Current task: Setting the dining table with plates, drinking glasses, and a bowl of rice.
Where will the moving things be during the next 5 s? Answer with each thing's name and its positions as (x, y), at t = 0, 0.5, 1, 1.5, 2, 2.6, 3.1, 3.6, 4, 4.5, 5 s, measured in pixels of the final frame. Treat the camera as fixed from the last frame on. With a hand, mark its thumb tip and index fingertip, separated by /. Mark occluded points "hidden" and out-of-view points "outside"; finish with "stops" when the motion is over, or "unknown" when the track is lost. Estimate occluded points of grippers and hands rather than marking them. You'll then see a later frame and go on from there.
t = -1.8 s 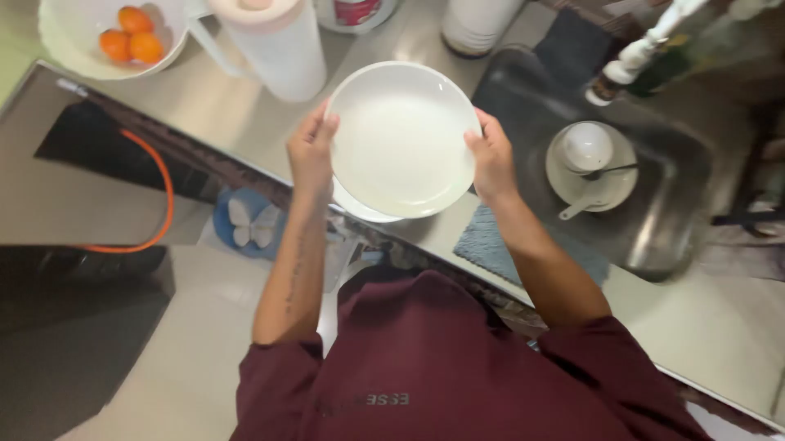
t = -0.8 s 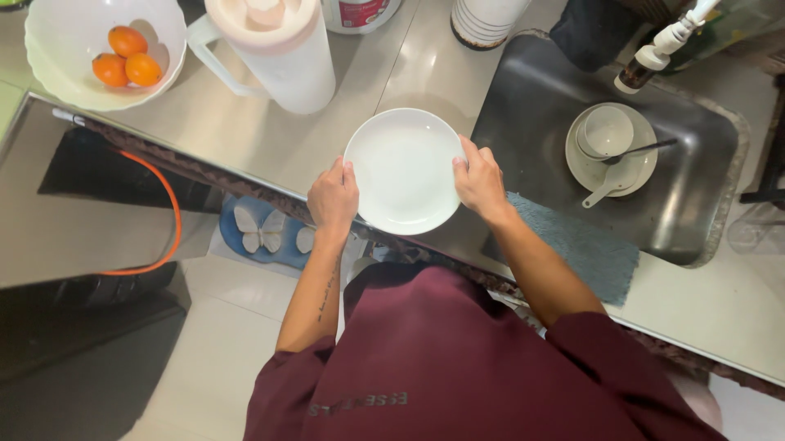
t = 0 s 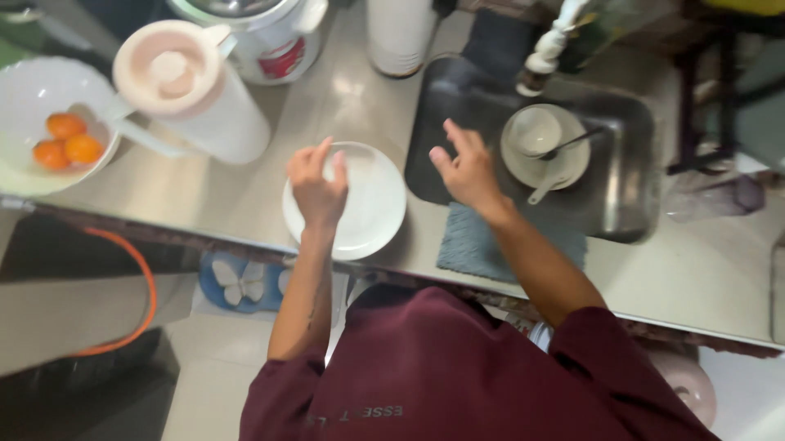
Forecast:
white ceramic plate: hidden outside outside outside outside outside (372, 111) (331, 177) (340, 186) stops
left hand: (336, 157)/(326, 141) outside outside outside outside (654, 88)/outside (186, 134)/(200, 38) (250, 190)/(244, 165) (283, 200)/(272, 187) (287, 206)/(275, 195) (288, 208)/(276, 198)
right hand: (435, 151)/(446, 122) outside outside outside outside outside (552, 62)/(475, 24) (386, 146)/(384, 123) (383, 160)/(384, 136) (380, 163)/(378, 141) (380, 163)/(376, 142)

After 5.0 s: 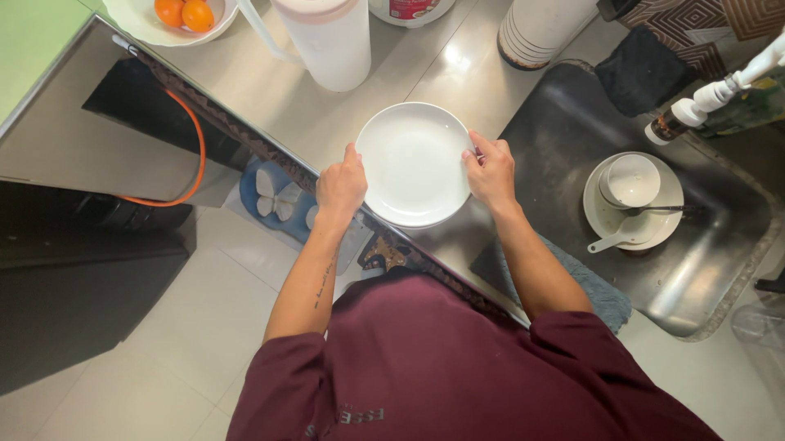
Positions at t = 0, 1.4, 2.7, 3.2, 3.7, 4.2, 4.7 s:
white ceramic plate: (415, 163) (208, 339) outside outside outside outside outside
left hand: (359, 159)/(352, 145) (170, 382)/(179, 368) outside outside outside outside outside
right hand: (465, 153)/(470, 131) (223, 290)/(219, 274) outside outside outside outside outside

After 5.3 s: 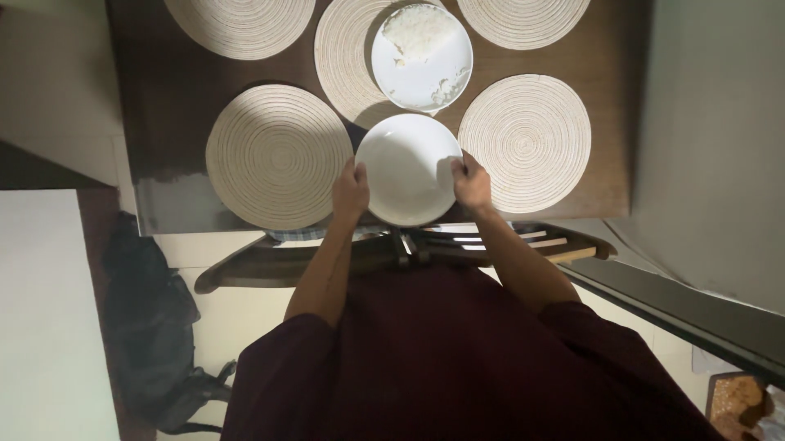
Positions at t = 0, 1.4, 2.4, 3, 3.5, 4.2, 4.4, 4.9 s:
white ceramic plate: (408, 169) (528, 145) stops
white ceramic plate: hidden (400, 165) (400, 165) (409, 167) (386, 162) (274, 160) (272, 162) (263, 161)
left hand: (363, 164)/(355, 156) (479, 138)/(475, 135) (431, 146)/(429, 133) (365, 188)/(351, 173) (339, 187)/(333, 175) (243, 192)/(231, 185) (242, 192)/(230, 185) (269, 187)/(253, 177)
right hand: (454, 160)/(457, 148) (578, 149)/(585, 143) (522, 143)/(533, 120) (458, 165)/(459, 149) (437, 151)/(439, 137) (317, 143)/(315, 131) (312, 146)/(310, 135) (346, 149)/(351, 124)

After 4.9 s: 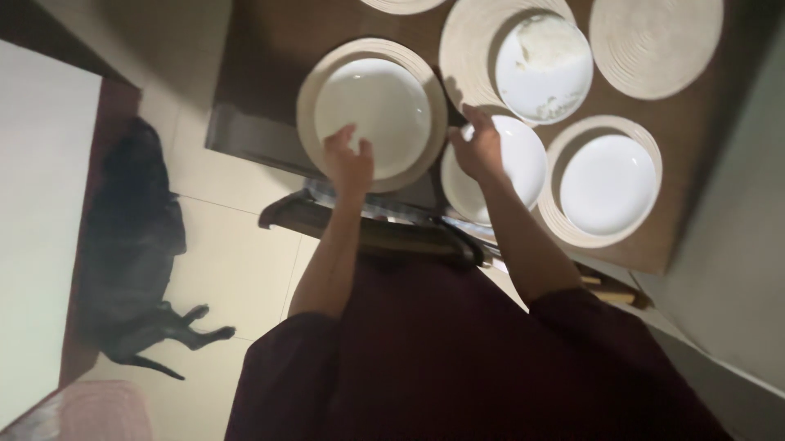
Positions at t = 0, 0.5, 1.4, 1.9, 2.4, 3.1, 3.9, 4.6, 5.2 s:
white ceramic plate: (503, 165) (496, 167) (406, 194) (172, 299) (68, 192) outside outside outside outside
left hand: (362, 141)/(351, 126) (455, 179)/(449, 167) (358, 215)/(338, 210) (125, 330)/(117, 307) (10, 213)/(10, 199) outside outside outside outside
right hand: (452, 129)/(465, 106) (542, 178)/(542, 163) (459, 157)/(466, 148) (210, 247)/(205, 226) (108, 144)/(119, 125) outside outside outside outside

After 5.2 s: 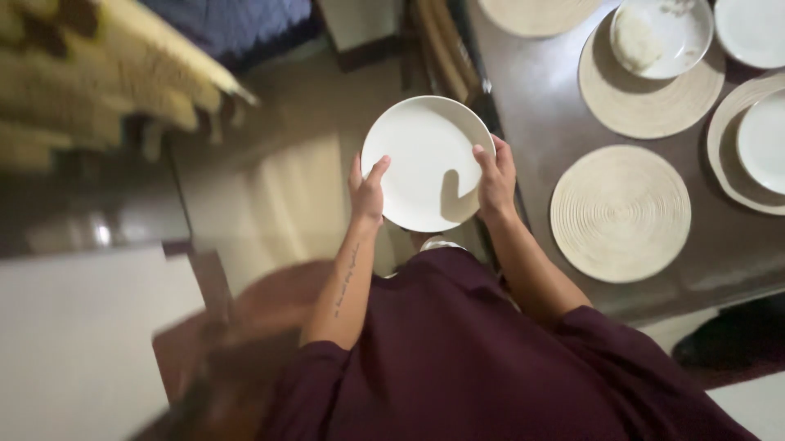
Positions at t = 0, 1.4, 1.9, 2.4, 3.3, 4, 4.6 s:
white ceramic plate: (428, 163) outside outside stops
left hand: (385, 158)/(379, 142) outside outside outside (511, 297)/(533, 303) outside outside
right hand: (478, 148)/(483, 135) outside/(565, 3) outside (558, 23)/(577, 45) (449, 347)/(456, 365) outside outside

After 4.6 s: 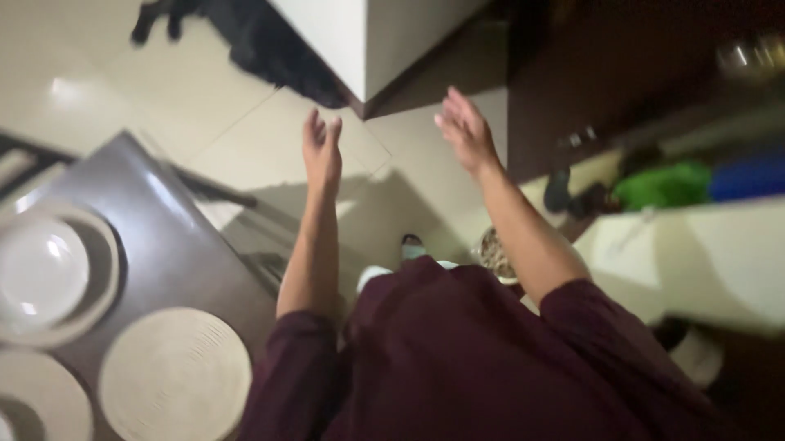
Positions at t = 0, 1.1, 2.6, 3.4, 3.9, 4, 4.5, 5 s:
white ceramic plate: outside outside outside outside outside outside (53, 76) (165, 20)
left hand: (336, 121)/(317, 111) outside outside outside/(12, 316) outside outside (47, 1)/(94, 36) outside
right hand: (439, 116)/(453, 87) outside outside outside outside outside (32, 137)/(67, 147) (149, 69)/(173, 80)

